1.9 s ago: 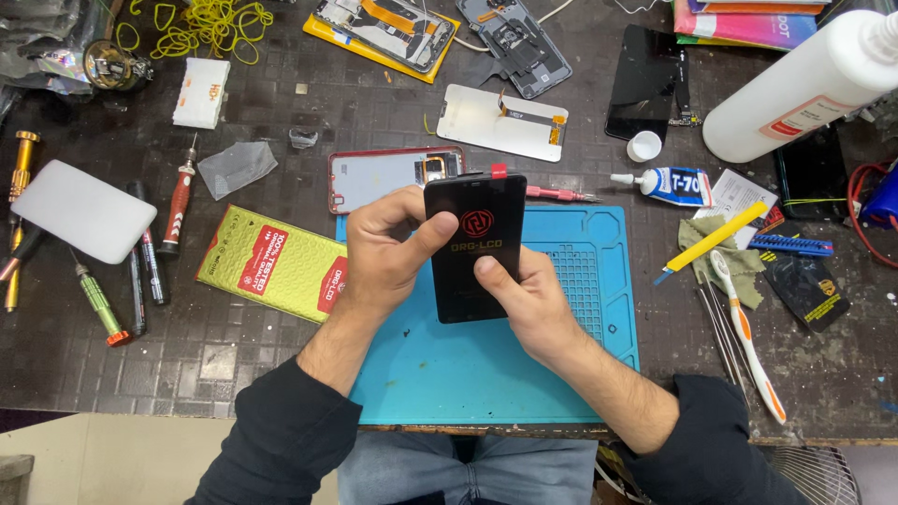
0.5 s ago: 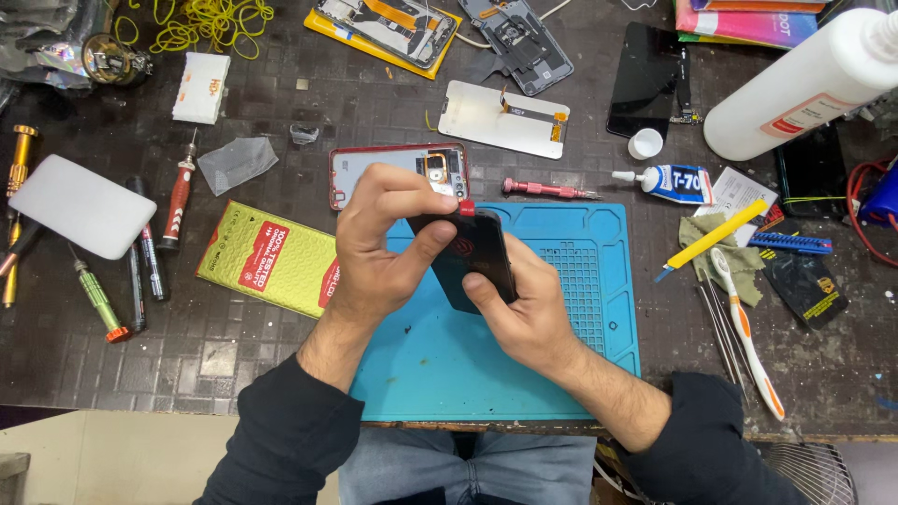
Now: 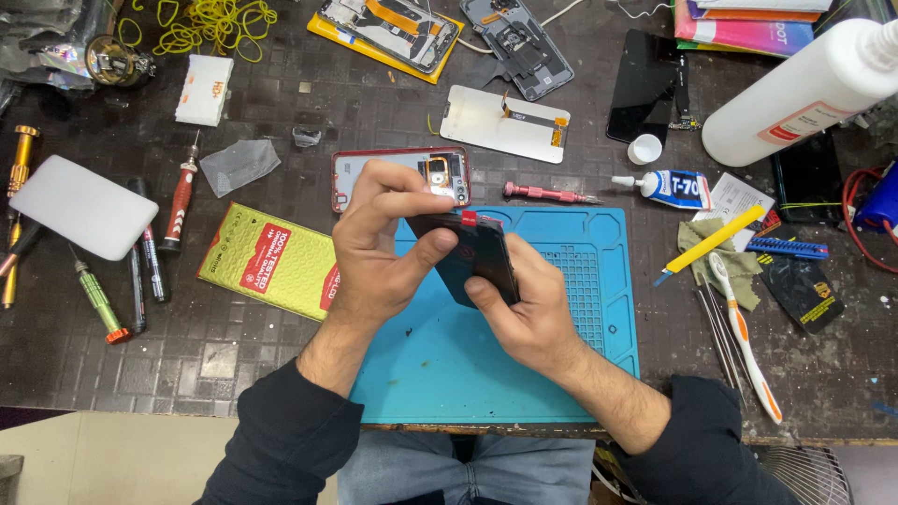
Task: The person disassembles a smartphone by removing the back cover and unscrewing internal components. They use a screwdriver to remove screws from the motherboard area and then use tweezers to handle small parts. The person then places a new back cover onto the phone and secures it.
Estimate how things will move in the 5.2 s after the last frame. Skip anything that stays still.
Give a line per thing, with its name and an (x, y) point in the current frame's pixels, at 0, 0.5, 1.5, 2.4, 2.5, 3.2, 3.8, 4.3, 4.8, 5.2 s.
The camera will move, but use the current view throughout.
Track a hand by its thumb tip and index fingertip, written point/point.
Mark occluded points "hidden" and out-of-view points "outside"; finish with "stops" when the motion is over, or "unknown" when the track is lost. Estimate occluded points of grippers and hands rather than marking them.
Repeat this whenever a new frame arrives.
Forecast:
black smartphone with red tab: (470, 258) (481, 237) (459, 240) (466, 245) (462, 256) (496, 300) (496, 297) (498, 299) (492, 297) (490, 300)
slim metal tweezers: (714, 338) (714, 338) (714, 338) (714, 338) (714, 338) (714, 338) (714, 338) (709, 337) (683, 324) (683, 324)
left hand: (456, 241)/(445, 203) (488, 263)/(476, 186) (456, 249)/(468, 175) (451, 212)/(465, 203) (454, 214)/(469, 211) (514, 260)/(519, 246) (513, 266)/(521, 247) (515, 269)/(525, 247) (507, 261)/(510, 255) (505, 267)/(507, 259)
right hand: (465, 281)/(466, 249) (480, 264)/(487, 254) (487, 285)/(496, 231) (479, 290)/(485, 266) (480, 298)/(484, 273) (560, 201)/(563, 179) (726, 347)/(767, 334) (700, 372)/(710, 368) (721, 359)/(743, 348) (724, 356)/(741, 348)

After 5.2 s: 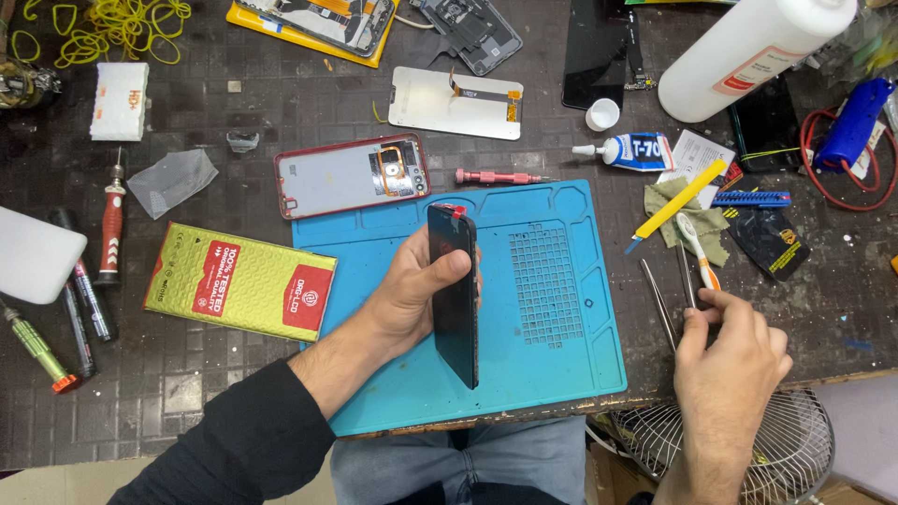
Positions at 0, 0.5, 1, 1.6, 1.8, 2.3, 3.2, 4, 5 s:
black smartphone with red tab: (453, 293) (456, 296) (457, 299) (460, 301) (459, 306) stops
flat metal tweezers: (690, 292) (657, 305) (594, 301) (567, 339) (526, 307) (497, 319) (487, 315) stops
left hand: (463, 259)/(467, 248) (470, 261)/(480, 244) (473, 269)/(476, 255) (483, 275)/(490, 248) (486, 282)/(492, 255) (485, 288)/(493, 262) (487, 294)/(492, 269) stops
right hand: (690, 315)/(706, 305) (678, 307)/(660, 290) (573, 303)/(560, 306) (583, 326)/(553, 328) (544, 305)/(541, 335) (504, 313)/(518, 339) (494, 309)/(513, 336) stops

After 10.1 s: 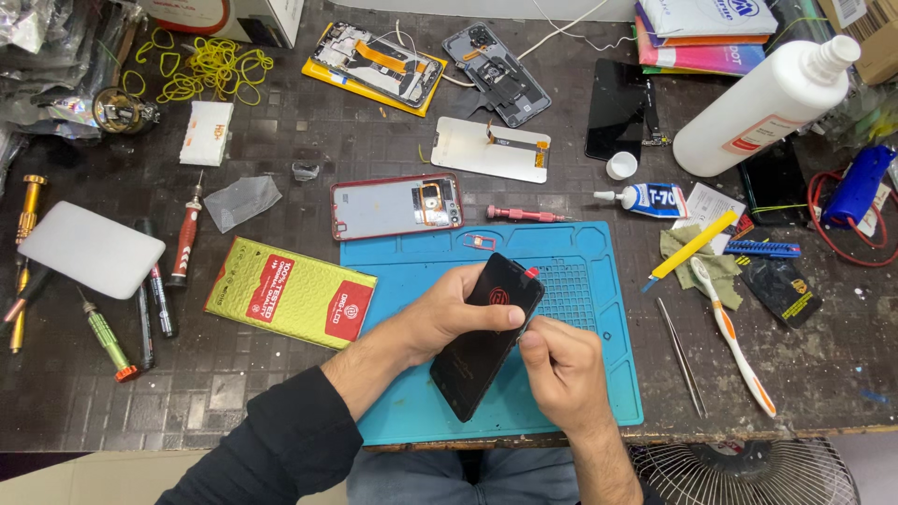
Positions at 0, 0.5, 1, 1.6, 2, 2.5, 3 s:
black smartphone with red tab: (485, 335) (486, 336) (485, 336) (485, 336) (487, 337) (482, 306) (482, 277)
flat metal tweezers: (522, 335) (522, 335) (522, 335) (520, 335) (521, 336) (539, 343) (541, 317)
left hand: (518, 317)/(524, 297) (518, 317)/(522, 297) (518, 316)/(524, 297) (517, 315)/(522, 296) (518, 315)/(521, 298) (495, 267)/(505, 253) (463, 242)/(492, 224)
right hand: (522, 330)/(543, 359) (521, 331)/(541, 358) (522, 330)/(541, 359) (521, 329)/(541, 356) (522, 328)/(542, 358) (536, 334)/(543, 355) (524, 320)/(529, 303)

